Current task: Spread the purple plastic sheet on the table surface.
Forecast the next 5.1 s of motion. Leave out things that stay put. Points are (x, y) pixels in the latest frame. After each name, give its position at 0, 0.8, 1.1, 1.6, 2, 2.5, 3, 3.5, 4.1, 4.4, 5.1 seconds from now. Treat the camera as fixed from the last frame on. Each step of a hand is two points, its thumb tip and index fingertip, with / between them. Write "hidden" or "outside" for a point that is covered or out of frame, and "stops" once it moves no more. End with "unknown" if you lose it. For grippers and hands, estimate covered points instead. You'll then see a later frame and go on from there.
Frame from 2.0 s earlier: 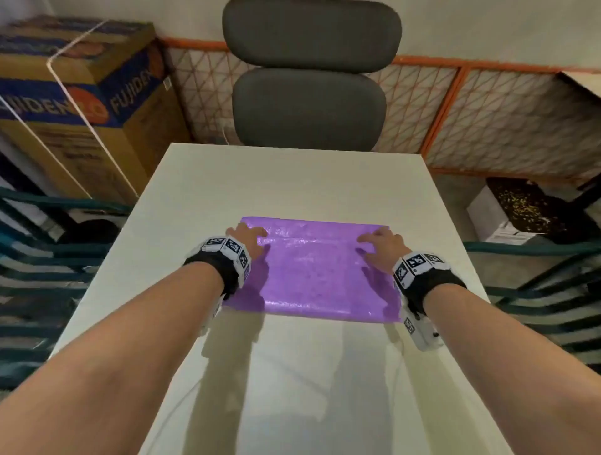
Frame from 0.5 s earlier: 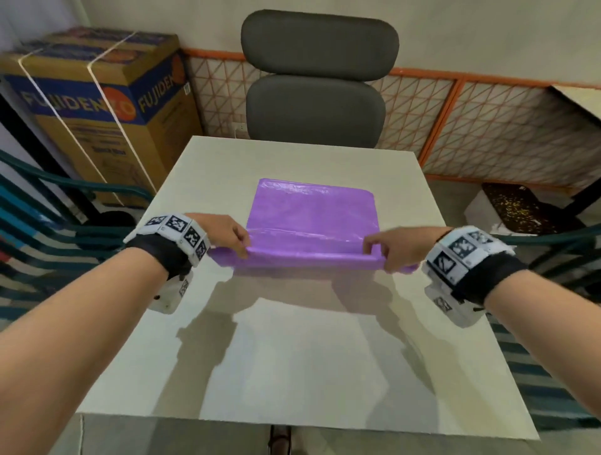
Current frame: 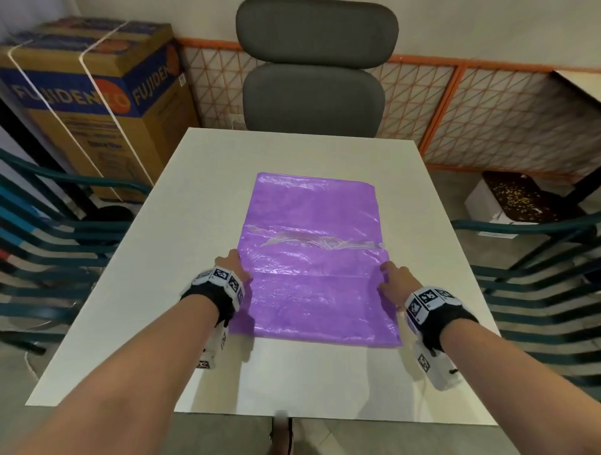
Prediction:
purple plastic tablecloth with lace pattern: (316, 258) (302, 217) (302, 218) (302, 220) (304, 275) (305, 284) (269, 257) (256, 237) (255, 237) (281, 217) (356, 250)
left hand: (248, 276)/(235, 260) (271, 215)/(267, 189) (275, 226)/(267, 203) (264, 220)/(264, 209) (251, 341)/(253, 331) (221, 297)/(214, 288) (184, 256)/(182, 252) (213, 228)/(214, 219) (234, 232)/(228, 239) (355, 208)/(343, 213) (408, 265)/(406, 258)
right hand: (384, 287)/(383, 271) (350, 220)/(350, 200) (335, 224)/(340, 203) (355, 225)/(358, 220) (393, 355)/(384, 364) (372, 288)/(374, 267) (325, 253)/(328, 237) (221, 175)/(243, 174) (259, 165)/(259, 162) (349, 132)/(344, 129) (432, 243)/(425, 229)

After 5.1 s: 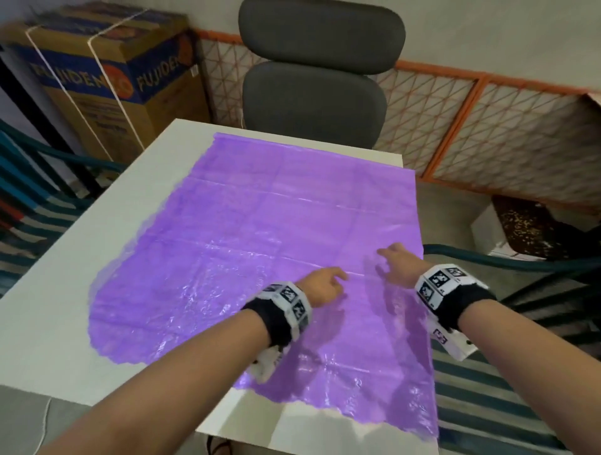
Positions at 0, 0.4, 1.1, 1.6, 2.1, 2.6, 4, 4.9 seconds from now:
purple plastic tablecloth with lace pattern: (296, 263) (285, 262) (237, 268) (185, 284) (176, 281) (165, 273) (133, 281) (134, 280)
left hand: (339, 287)/(344, 278) (161, 269)/(158, 262) (77, 279)/(84, 274) (1, 295)/(6, 297) (8, 308)/(9, 301) outside/(4, 315) outside outside
right hand: (378, 267)/(377, 251) (272, 299)/(270, 275) (227, 291)/(237, 274) (154, 329)/(161, 306) (48, 324)/(66, 310) (41, 326)/(54, 318) outside (31, 295)/(13, 311)

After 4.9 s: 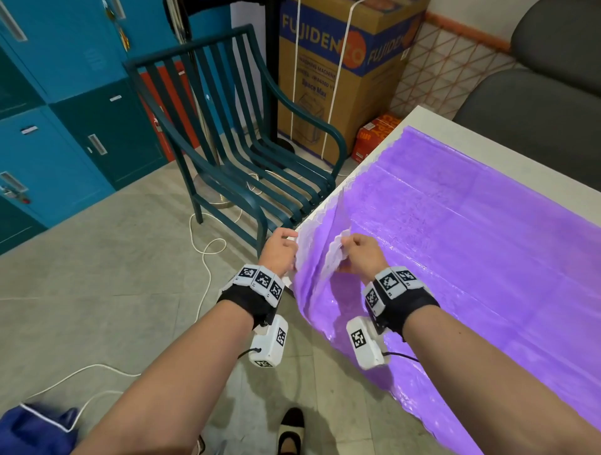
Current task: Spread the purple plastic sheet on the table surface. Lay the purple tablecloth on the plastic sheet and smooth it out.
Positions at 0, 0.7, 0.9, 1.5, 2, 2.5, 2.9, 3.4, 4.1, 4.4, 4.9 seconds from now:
purple plastic tablecloth with lace pattern: (470, 277) (515, 278) (530, 281) (528, 312) outside outside (549, 342) (490, 303) (453, 266) (463, 270) (459, 283)
left hand: (293, 245)/(298, 236) (376, 198)/(369, 215) (463, 180)/(431, 208) outside/(597, 187) outside outside outside (431, 228)/(431, 225) (358, 181)/(358, 180) (409, 224)/(423, 214) (414, 223)/(426, 218)
right hand: (342, 241)/(340, 252) (386, 230)/(396, 237) (433, 258)/(461, 268) outside outside outside outside (519, 295)/(521, 288) (430, 234)/(432, 219) (464, 235)/(469, 232) (549, 302)/(562, 307)

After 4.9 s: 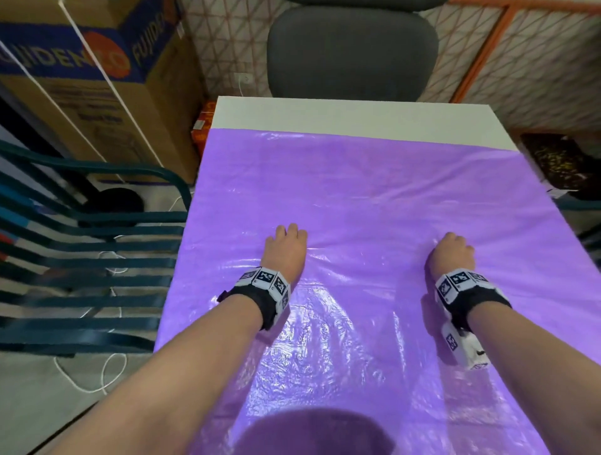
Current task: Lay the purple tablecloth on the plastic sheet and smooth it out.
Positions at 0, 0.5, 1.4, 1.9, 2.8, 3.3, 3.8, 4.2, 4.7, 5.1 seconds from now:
purple plastic tablecloth with lace pattern: (366, 281) (384, 268) (428, 233) (410, 230) (394, 286) (411, 321) (422, 337) (418, 335) (429, 339) (416, 331)
left hand: (289, 251)/(298, 234) (320, 226)/(315, 214) (440, 148)/(433, 147) (421, 170)/(412, 159) (411, 423)/(427, 396) outside/(417, 448) outside outside (473, 428)/(460, 425) (383, 379)/(378, 366)
right hand: (441, 247)/(452, 242) (449, 228)/(452, 223) (553, 170)/(544, 174) (503, 185)/(493, 166) (530, 445)/(500, 409) outside outside outside outside/(589, 408) outside

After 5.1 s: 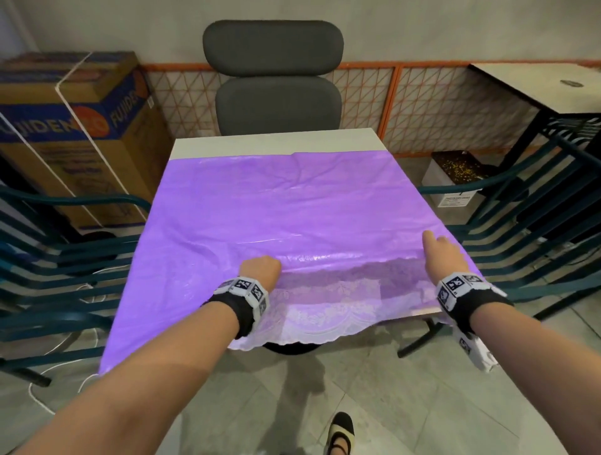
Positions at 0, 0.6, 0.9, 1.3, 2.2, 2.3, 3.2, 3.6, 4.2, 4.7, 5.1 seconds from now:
purple plastic tablecloth with lace pattern: (286, 239) (294, 238) (305, 221) (310, 185) (310, 181) (314, 182) (327, 181) (331, 185) (320, 179) (289, 183) (251, 189)
left hand: (269, 270)/(272, 270) (196, 179)/(197, 181) (197, 115)/(203, 113) (220, 89)/(221, 91) (312, 147)/(315, 143) (323, 150)/(326, 147) (338, 140)/(336, 152) (338, 143)/(335, 147) (327, 147)/(330, 148) (212, 162)/(202, 155) (193, 174)/(186, 169)
right hand: (439, 254)/(427, 238) (427, 169)/(424, 164) (413, 104)/(408, 100) (386, 77)/(388, 74) (347, 138)/(349, 135) (351, 153)/(357, 147) (387, 122)/(391, 109) (380, 135)/(379, 136) (351, 120)/(349, 123) (244, 159)/(240, 156) (214, 158)/(223, 150)

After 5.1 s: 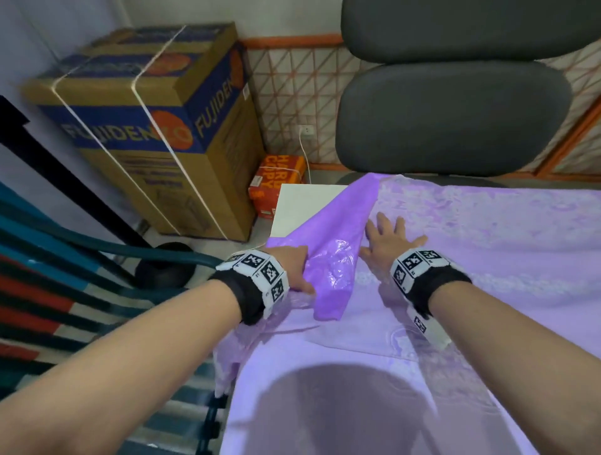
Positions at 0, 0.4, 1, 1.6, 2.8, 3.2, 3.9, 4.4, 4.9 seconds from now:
purple plastic tablecloth with lace pattern: (432, 347) (413, 318) (434, 323) (438, 317) (434, 346) (431, 323) (418, 316) (420, 316) (425, 330)
left hand: (315, 291)/(300, 268) (293, 201)/(277, 205) (283, 154)/(267, 147) (284, 157)/(283, 159) (257, 214)/(256, 218) (281, 191)/(274, 196) (280, 202)/(270, 210) (271, 191)/(265, 199) (266, 233)/(265, 243)
right hand: (351, 246)/(365, 221) (351, 242)/(365, 223) (352, 243)/(367, 221) (354, 242)/(366, 222) (397, 210)/(394, 204) (375, 188)/(378, 186) (356, 189)/(358, 185) (351, 193)/(356, 186) (335, 252)/(338, 257)

